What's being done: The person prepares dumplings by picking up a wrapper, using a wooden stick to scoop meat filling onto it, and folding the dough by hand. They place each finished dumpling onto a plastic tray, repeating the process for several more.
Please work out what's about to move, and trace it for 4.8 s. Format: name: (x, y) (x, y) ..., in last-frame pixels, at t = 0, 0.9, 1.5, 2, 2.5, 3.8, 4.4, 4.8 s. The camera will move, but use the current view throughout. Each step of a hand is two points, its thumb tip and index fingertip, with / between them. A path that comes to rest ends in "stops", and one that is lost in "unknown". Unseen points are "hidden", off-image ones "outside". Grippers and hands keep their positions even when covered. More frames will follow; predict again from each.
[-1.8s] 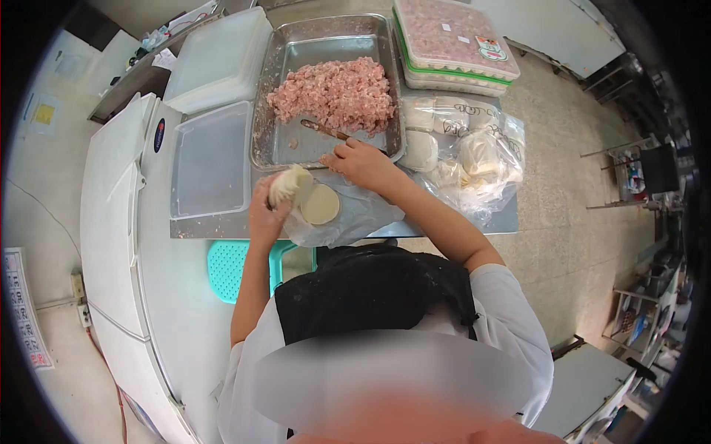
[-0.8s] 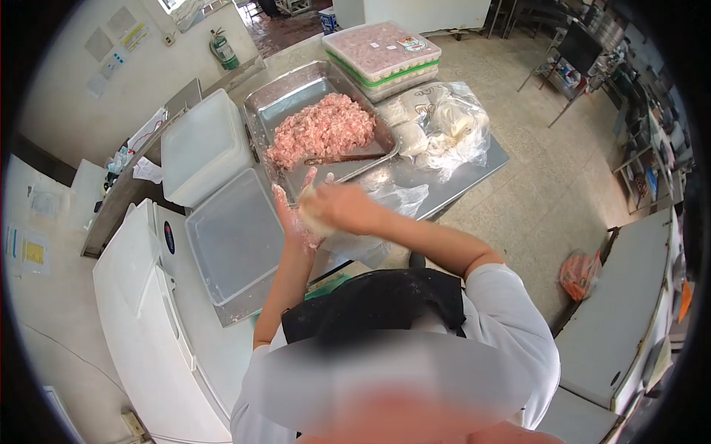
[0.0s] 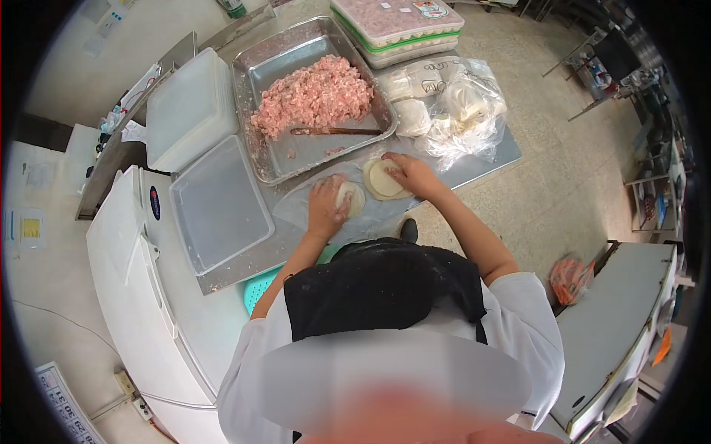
stack of round dumpling wrappers: (386, 178) (361, 188) stops
stack of round dumpling wrappers: (349, 199) (283, 198) (285, 182) (256, 240) (298, 194) (332, 198) (340, 198) (340, 198)
left hand: (356, 205)/(350, 180) (256, 203)/(270, 187) (213, 195)/(274, 165) (211, 194)/(273, 168) (229, 197)/(285, 180) (327, 215)/(320, 200) (324, 200)/(318, 194) (328, 195)/(324, 192)
right hand: (389, 172)/(385, 158) (302, 196)/(304, 187) (284, 196)/(275, 178) (266, 216)/(258, 201) (282, 203)/(283, 185) (370, 185)/(366, 171) (348, 129)/(348, 127) (351, 118)/(344, 116)

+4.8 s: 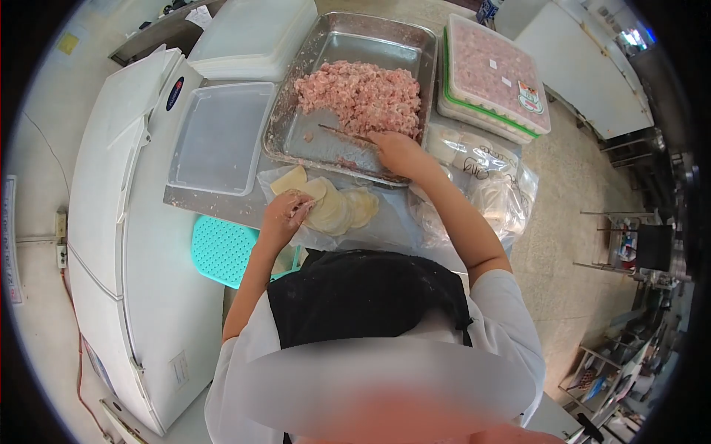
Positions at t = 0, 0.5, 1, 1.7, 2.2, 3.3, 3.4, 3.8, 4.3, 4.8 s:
wooden stick: (358, 138) (405, 65) (396, 62) (383, 57) hidden (401, 73) (407, 92) (398, 98) (386, 106) (371, 117)
dumpling wrapper: (310, 192) (274, 109) (270, 105) (276, 107) stops
left hand: (309, 203)/(307, 197) (261, 107)/(267, 99) (257, 104)/(263, 97) (265, 106)/(267, 99) (262, 105)/(264, 99) (273, 112)/(275, 102) (272, 113)/(274, 102) (271, 109)/(274, 99) stops
right hand: (379, 147)/(376, 139) (424, 71)/(425, 69) (396, 93)/(403, 97) (402, 60)/(408, 63) (366, 125)/(370, 124) (422, 79)/(427, 83) (424, 95)/(428, 99) (351, 154)/(355, 156) (409, 146)/(413, 151) (392, 120)/(403, 126)

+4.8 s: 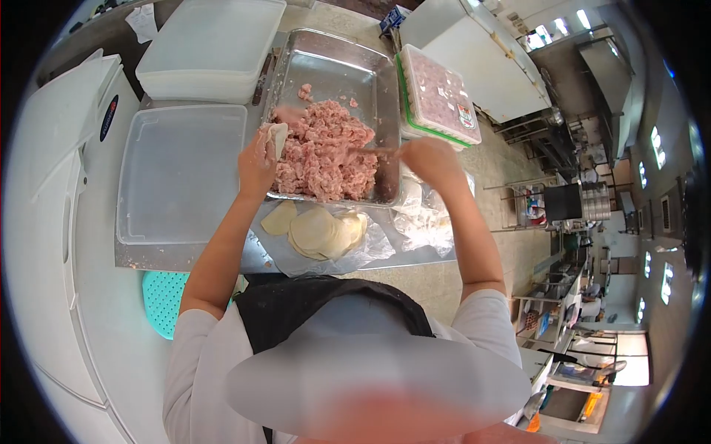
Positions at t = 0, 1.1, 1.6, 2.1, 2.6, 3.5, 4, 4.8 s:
wooden stick: (383, 151) (368, 120) (353, 98) (358, 136) (369, 151) (392, 179) (383, 179) (357, 140)
left hand: (271, 138)/(271, 124) (266, 138)/(264, 126) (265, 138)/(264, 126) (264, 142)/(263, 126) (265, 141)/(266, 125) (265, 141)/(265, 127) (257, 137)/(250, 127) (258, 138)/(250, 131)
right hand: (403, 155)/(409, 159) (383, 120)/(386, 120) (370, 105)/(367, 106) (380, 138)/(377, 138) (395, 154)/(398, 156) (396, 191)/(395, 192) (393, 181)/(390, 176) (365, 137)/(367, 136)

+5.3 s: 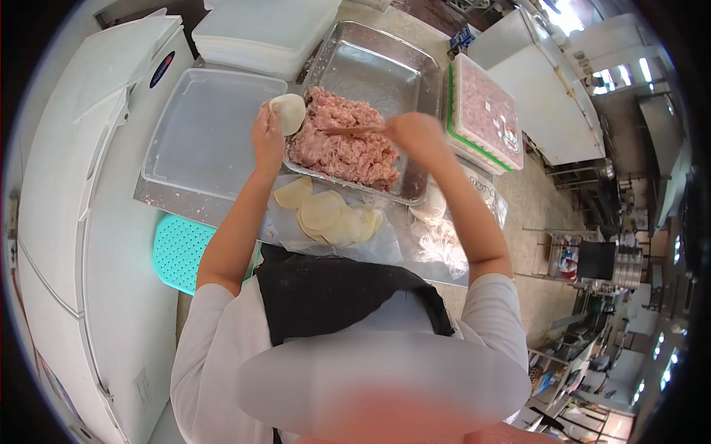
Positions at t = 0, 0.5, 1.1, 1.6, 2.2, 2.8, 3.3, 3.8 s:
wooden stick: (364, 130) (380, 131) (371, 164) (381, 172) (362, 155) (404, 157) (386, 150) (378, 167)
dumpling wrapper: (288, 113) (368, 154) (352, 203) (344, 187) (324, 133) (354, 145) (329, 145) (334, 147)
left hand: (279, 108)/(279, 103) (357, 142)/(364, 132) (349, 207)/(351, 194) (340, 182)/(343, 170) (277, 113)/(320, 108) (366, 154)/(362, 109) (350, 160)/(340, 149) (353, 168)/(349, 138)
right hand: (386, 132)/(395, 134) (409, 158)/(403, 145) (397, 172)/(396, 169) (391, 175)/(385, 169) (390, 172)/(386, 163) (423, 163)/(411, 165) (408, 166)/(401, 151) (407, 182)/(399, 171)

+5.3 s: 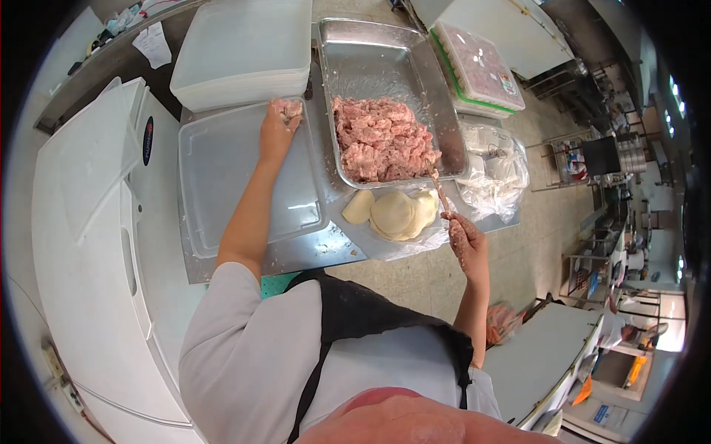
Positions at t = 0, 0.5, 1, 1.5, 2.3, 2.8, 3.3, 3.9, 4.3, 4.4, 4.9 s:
wooden stick: (440, 191) (415, 187) (436, 145) (398, 175) (396, 178) (389, 173) (438, 166) (448, 142) (453, 145) (469, 146) (453, 149)
dumpling wrapper: hidden hidden hidden (372, 202) (379, 203) (371, 206) (387, 161) (393, 141) (386, 139) (387, 135) (414, 150)
left hand: (300, 118)/(285, 103) (298, 130)/(289, 112) (368, 221)/(374, 207) (365, 214)/(363, 208) (372, 202)/(366, 191) (370, 202)/(370, 197) (384, 148)/(386, 142) (364, 121)/(393, 109) (360, 124)/(376, 117) (375, 124)/(371, 113) (419, 161)/(408, 122)
right hand: (453, 222)/(445, 215) (427, 200)/(433, 205) (458, 147)/(462, 150) (416, 178)/(413, 177) (414, 181)/(412, 179) (409, 183)/(410, 183) (440, 166)/(428, 171) (466, 159)/(460, 152) (476, 152)/(469, 142) (475, 149)/(471, 144) (474, 154)/(464, 157)

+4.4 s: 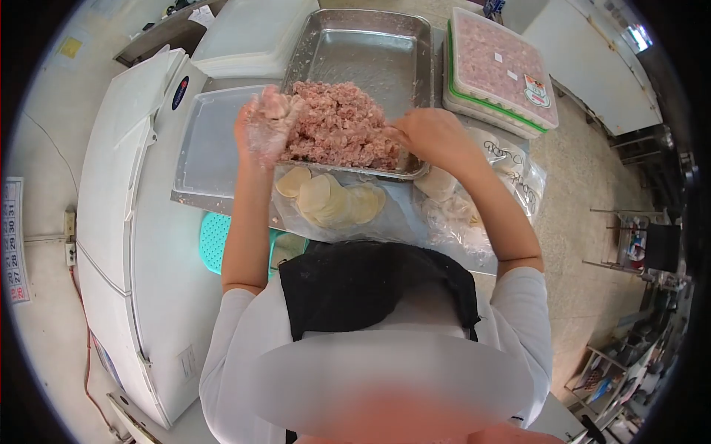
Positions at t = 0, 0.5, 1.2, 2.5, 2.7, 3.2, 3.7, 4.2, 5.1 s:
wooden stick: (386, 131) (361, 131) (353, 122) (279, 151) (261, 133) (328, 153) (265, 139) (244, 155) (313, 145)
dumpling wrapper: (280, 109) (304, 124) (302, 129) (260, 126) (260, 120) (254, 116) (253, 118) (246, 99) (240, 97)
left hand: (250, 96)/(273, 88) (309, 137)/(303, 97) (320, 142)/(318, 128) (262, 147)/(275, 111) (263, 138)/(270, 104) (257, 138)/(272, 99) (255, 140)/(266, 109) (250, 106)/(243, 89) (280, 189)/(282, 177)
right hand: (392, 135)/(396, 131) (389, 141)/(383, 146) (388, 139)/(381, 129) (305, 167)/(304, 156) (280, 163)/(283, 145) (330, 174)/(343, 166) (279, 162)/(288, 149) (244, 179)/(263, 161) (339, 148)/(343, 149)

